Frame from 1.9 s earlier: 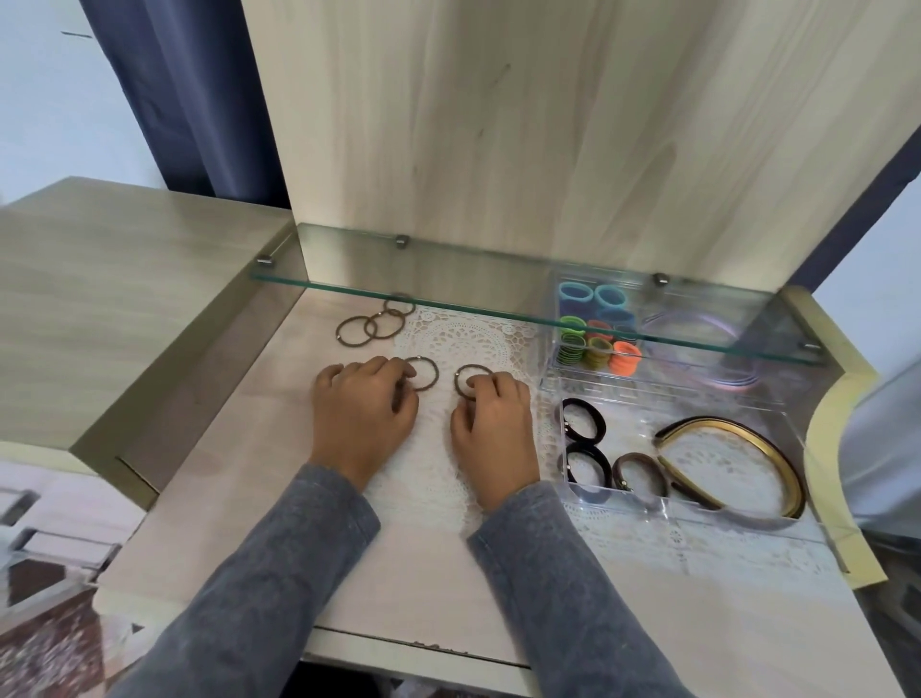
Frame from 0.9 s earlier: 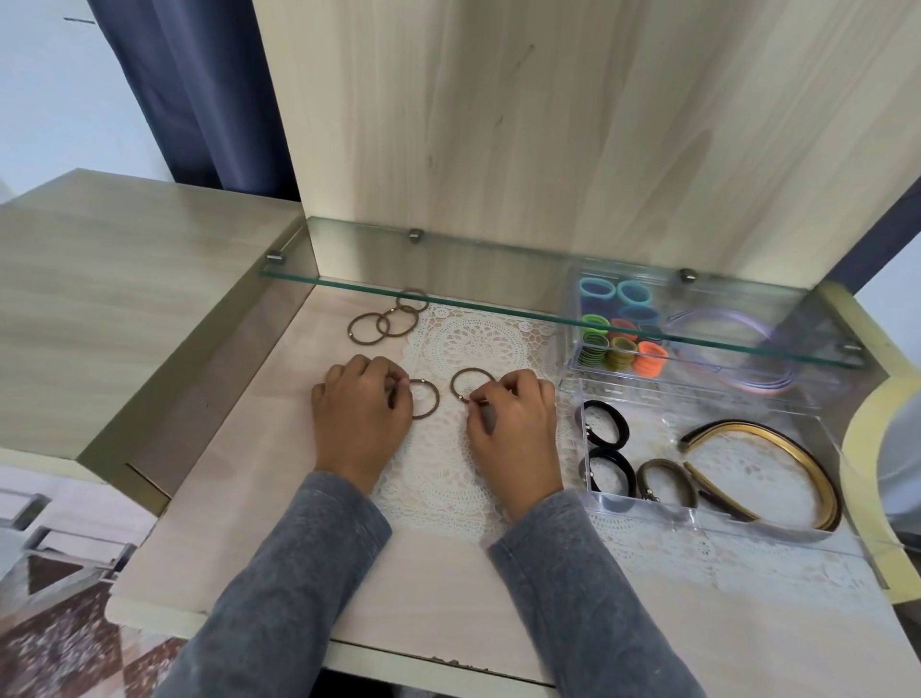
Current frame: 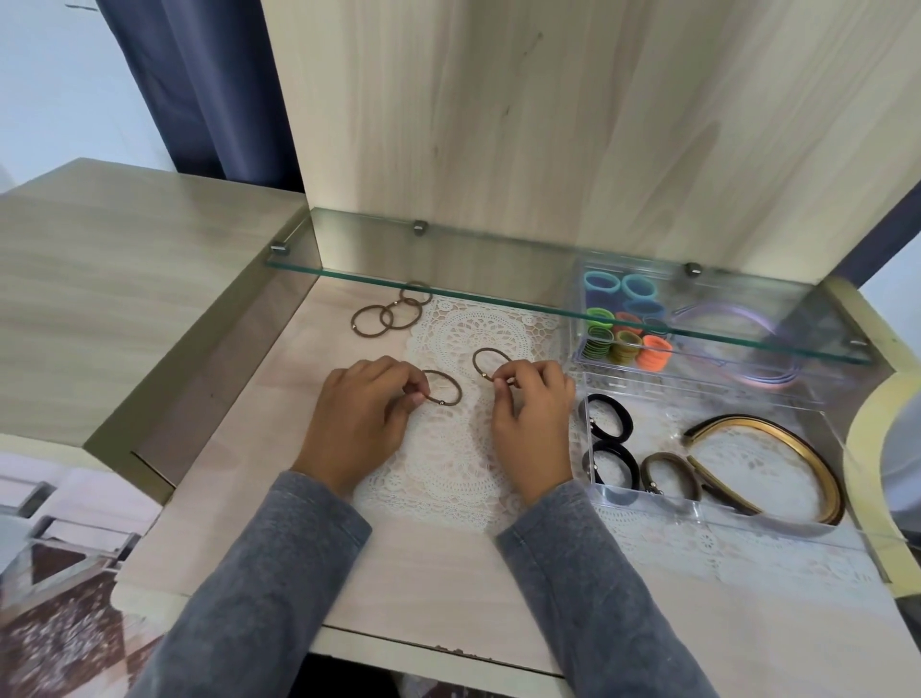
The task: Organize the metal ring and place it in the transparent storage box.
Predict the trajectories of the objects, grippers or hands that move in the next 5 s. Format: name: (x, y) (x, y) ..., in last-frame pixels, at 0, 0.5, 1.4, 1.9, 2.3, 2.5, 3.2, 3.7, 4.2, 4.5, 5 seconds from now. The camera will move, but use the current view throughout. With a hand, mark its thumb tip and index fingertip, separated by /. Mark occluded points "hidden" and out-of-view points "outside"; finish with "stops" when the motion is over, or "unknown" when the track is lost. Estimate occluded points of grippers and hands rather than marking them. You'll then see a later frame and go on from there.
thin brown metal ring: (494, 364) (447, 385) (437, 386) (439, 388) (442, 389) (442, 389) hidden hidden hidden hidden hidden
thin brown metal ring: (371, 321) (371, 321) (367, 324) (378, 347) (423, 356) (439, 373) (444, 385) stops
thin brown metal ring: (416, 294) (416, 294) (416, 294) (416, 294) (416, 294) (416, 294) (416, 294) (416, 294) (415, 290) (426, 298) (485, 330)
left hand: (413, 397)/(420, 394) (375, 387)/(403, 374) (333, 350)/(346, 338) (363, 362)/(366, 363) (410, 374)/(411, 372) (427, 387)/(428, 387) (432, 396)/(432, 396) (387, 350)/(380, 323) (386, 340)/(388, 315) (382, 343)/(384, 323) (383, 348)/(386, 346)
right hand: (502, 386)/(495, 381) (465, 398)/(457, 395) (453, 392)/(446, 394) (457, 394)/(449, 398) (485, 380)/(482, 367) (492, 382)/(489, 368) (497, 384)/(496, 370) (494, 350)/(487, 316) (460, 324)/(424, 279) (465, 330)/(433, 297) (501, 350)/(495, 336)

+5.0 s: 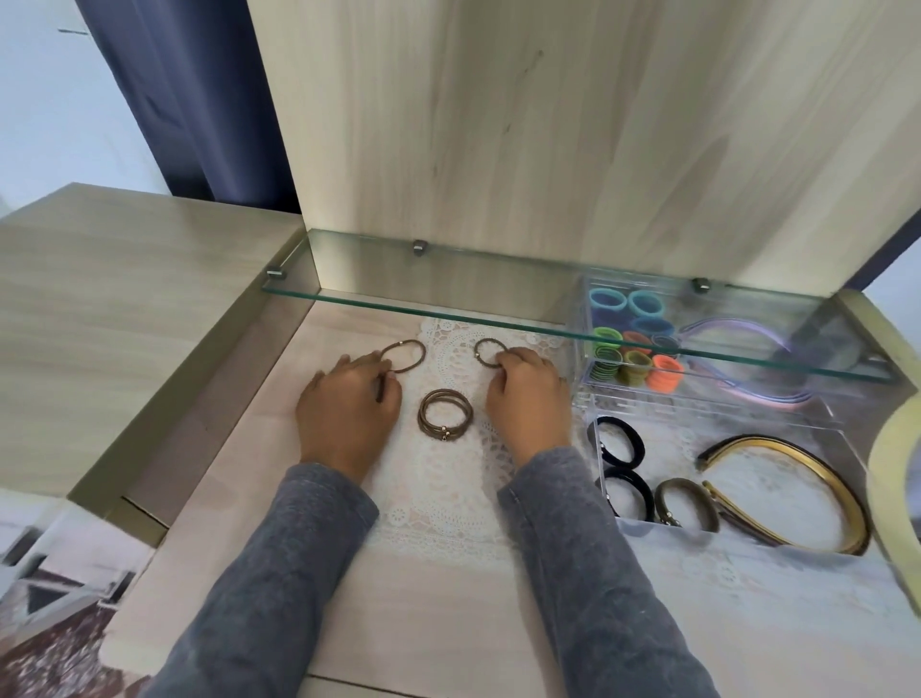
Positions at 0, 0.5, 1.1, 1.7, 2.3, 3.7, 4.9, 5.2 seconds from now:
thin brown metal ring: (403, 355) (384, 383) (392, 393) (388, 373) (410, 359) (440, 384) hidden hidden
thin brown metal ring: (491, 353) (505, 383) (499, 384) (484, 382) (447, 403) (447, 413) hidden hidden
left hand: (385, 373)/(388, 370) (367, 387)/(362, 369) (365, 382)/(369, 384) (359, 364)/(368, 348) (386, 373)/(394, 367) (412, 401)/(420, 397) (387, 412)/(412, 371) (380, 408)/(397, 365)
right hand: (507, 372)/(501, 357) (505, 405)/(509, 398) (510, 414)/(507, 397) (498, 400)/(495, 397) (467, 415)/(463, 415) (487, 401)/(482, 392) (466, 442)/(456, 411) (464, 439)/(458, 425)

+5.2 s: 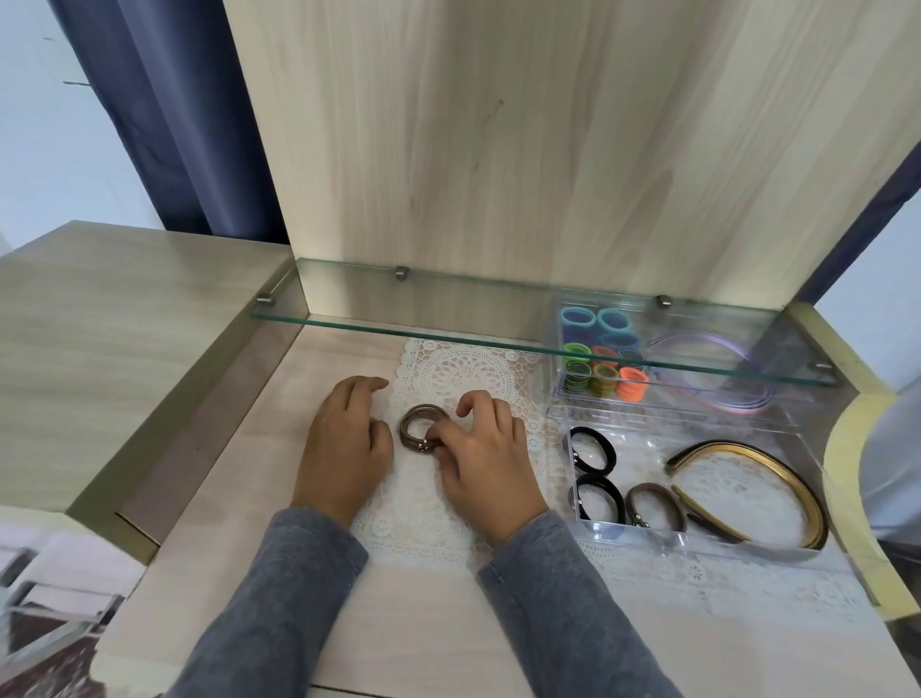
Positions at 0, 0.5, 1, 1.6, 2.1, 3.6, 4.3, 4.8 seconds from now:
stack of brown metal rings: (424, 429) (428, 439) (447, 420) (474, 401) (458, 404) (453, 410) (446, 410) (456, 414)
left hand: (365, 424)/(381, 383) (367, 427)/(384, 393) (401, 415)/(425, 393) (411, 389)/(452, 395) (406, 390)/(465, 392) (451, 406)/(455, 389) (434, 398)/(442, 387) (450, 407)/(461, 398)
right hand: (445, 451)/(439, 438) (451, 463)/(447, 455) (464, 436)/(460, 437) (475, 417)/(478, 415) (463, 425)/(461, 424) (458, 425)/(456, 427) (456, 427)/(456, 425) (474, 417)/(474, 406)

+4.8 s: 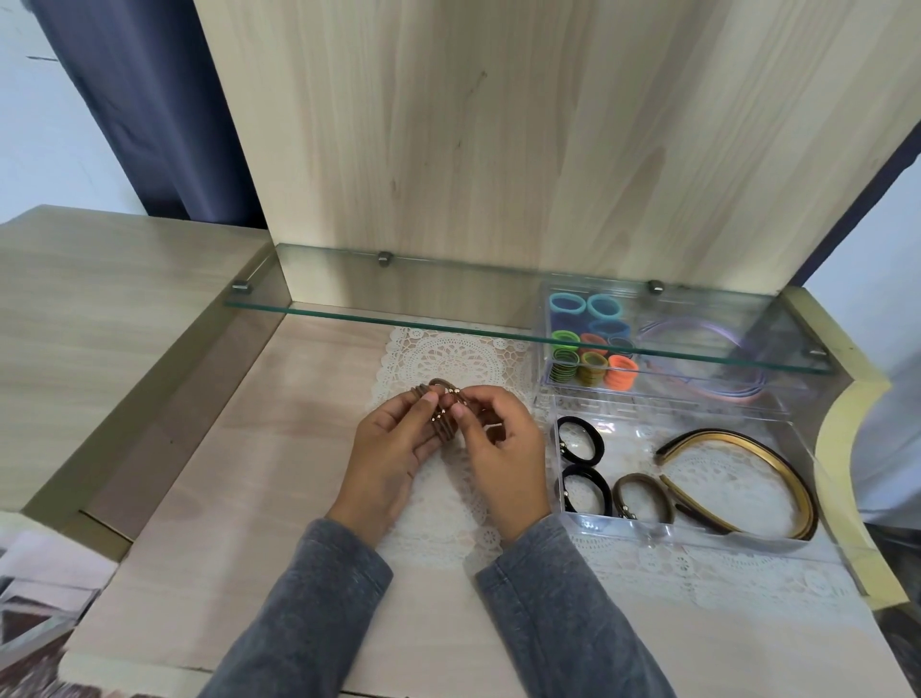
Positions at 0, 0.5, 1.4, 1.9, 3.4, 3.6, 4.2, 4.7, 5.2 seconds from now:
stack of brown metal rings: (439, 404) (435, 405) (426, 406) (427, 403) (430, 409) (431, 410) (427, 406) (414, 402) (419, 404)
left hand: (433, 397)/(445, 388) (435, 396)/(447, 384) (428, 394)/(439, 383) (432, 400)/(444, 384) (431, 400)/(440, 386) (437, 400)/(445, 386) (421, 391)/(435, 378) (401, 382)/(417, 373) (408, 385)/(424, 376)
right hand: (457, 407)/(457, 396) (448, 414)/(448, 394) (450, 419)/(450, 404) (453, 416)/(447, 410) (474, 411)/(473, 388) (472, 404)/(468, 391) (458, 415)/(447, 397) (445, 422)/(439, 410) (448, 424)/(436, 409)

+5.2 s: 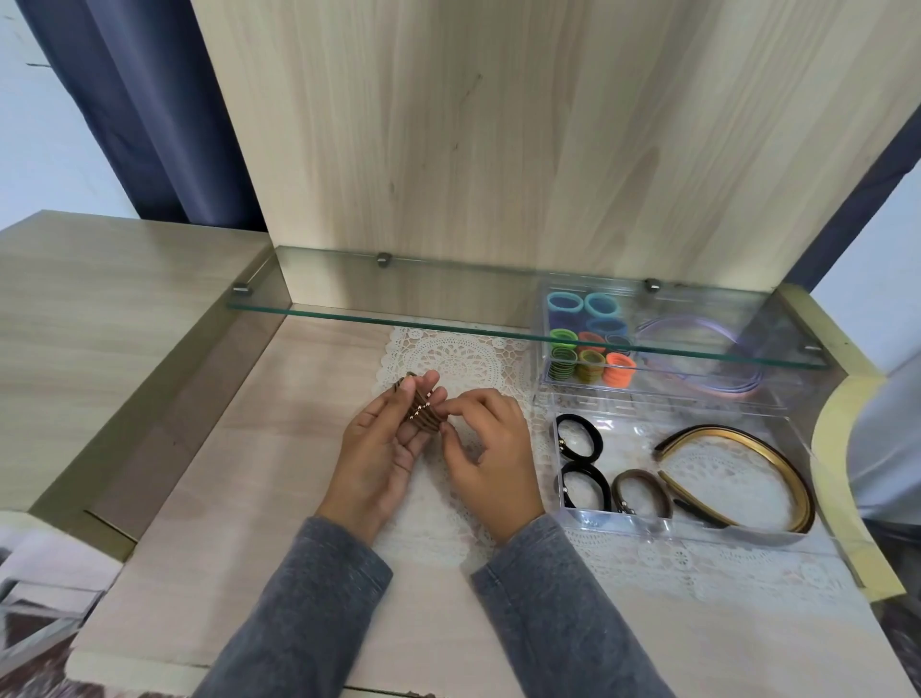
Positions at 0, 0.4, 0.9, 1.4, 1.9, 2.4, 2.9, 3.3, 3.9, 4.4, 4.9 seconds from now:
stack of brown metal rings: (419, 403) (428, 404) (430, 404) (432, 408) (498, 401) (600, 432) (633, 431) (628, 426) (624, 434) stops
left hand: (408, 385)/(424, 375) (419, 388)/(439, 380) (426, 394)/(446, 386) (424, 387)/(444, 381) (480, 379)/(492, 395) (601, 415)/(589, 430) (624, 426)/(608, 429) (624, 411)/(608, 423) (581, 399)/(602, 413) (572, 416)/(592, 422) (569, 419)/(586, 429)
right hand: (448, 423)/(436, 408) (427, 430)/(433, 406) (423, 431)/(431, 429) (415, 437)/(428, 441) (499, 434)/(498, 417) (626, 462)/(618, 451) (660, 465)/(657, 457) (649, 463)/(646, 454) (645, 475)/(645, 459) (645, 448)/(629, 432) (636, 448)/(622, 430)

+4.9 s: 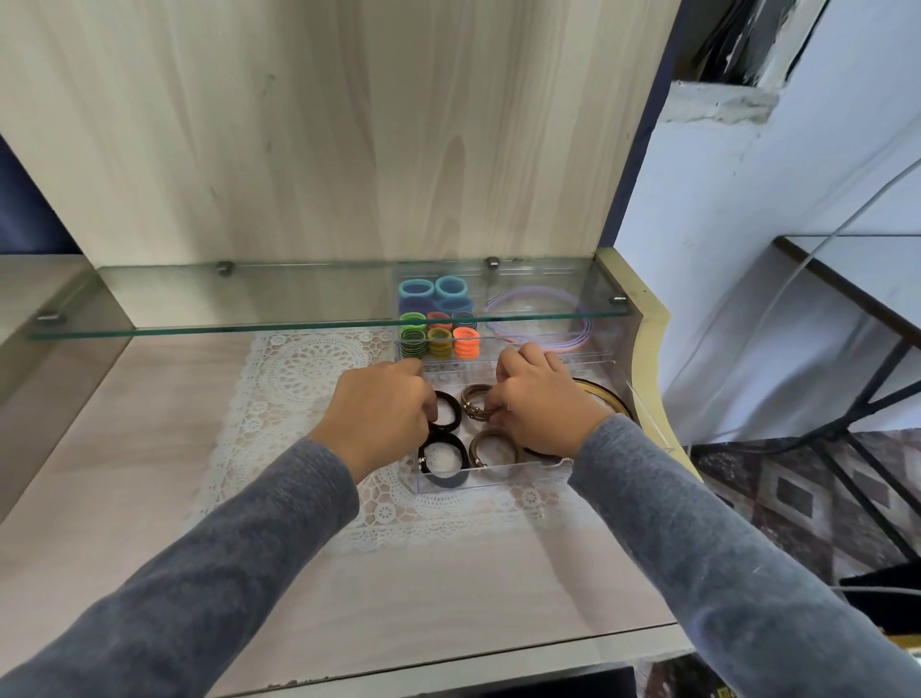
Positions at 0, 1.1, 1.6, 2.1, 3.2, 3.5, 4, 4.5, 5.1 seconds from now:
left hand: (420, 394)/(442, 400) (452, 379)/(461, 375) (463, 382)/(468, 369) (471, 384)/(473, 361) (462, 387)/(471, 367) (467, 391)/(475, 368) (466, 394)/(473, 370) (453, 384)/(468, 372) (456, 383)/(469, 369)
right hand: (487, 409)/(478, 396) (513, 388)/(499, 379) (516, 403)/(507, 409) (515, 405)/(511, 401) (524, 389)/(524, 392) (521, 391)/(517, 391) (519, 392)/(517, 394) (538, 398)/(508, 415) (521, 415)/(511, 436)

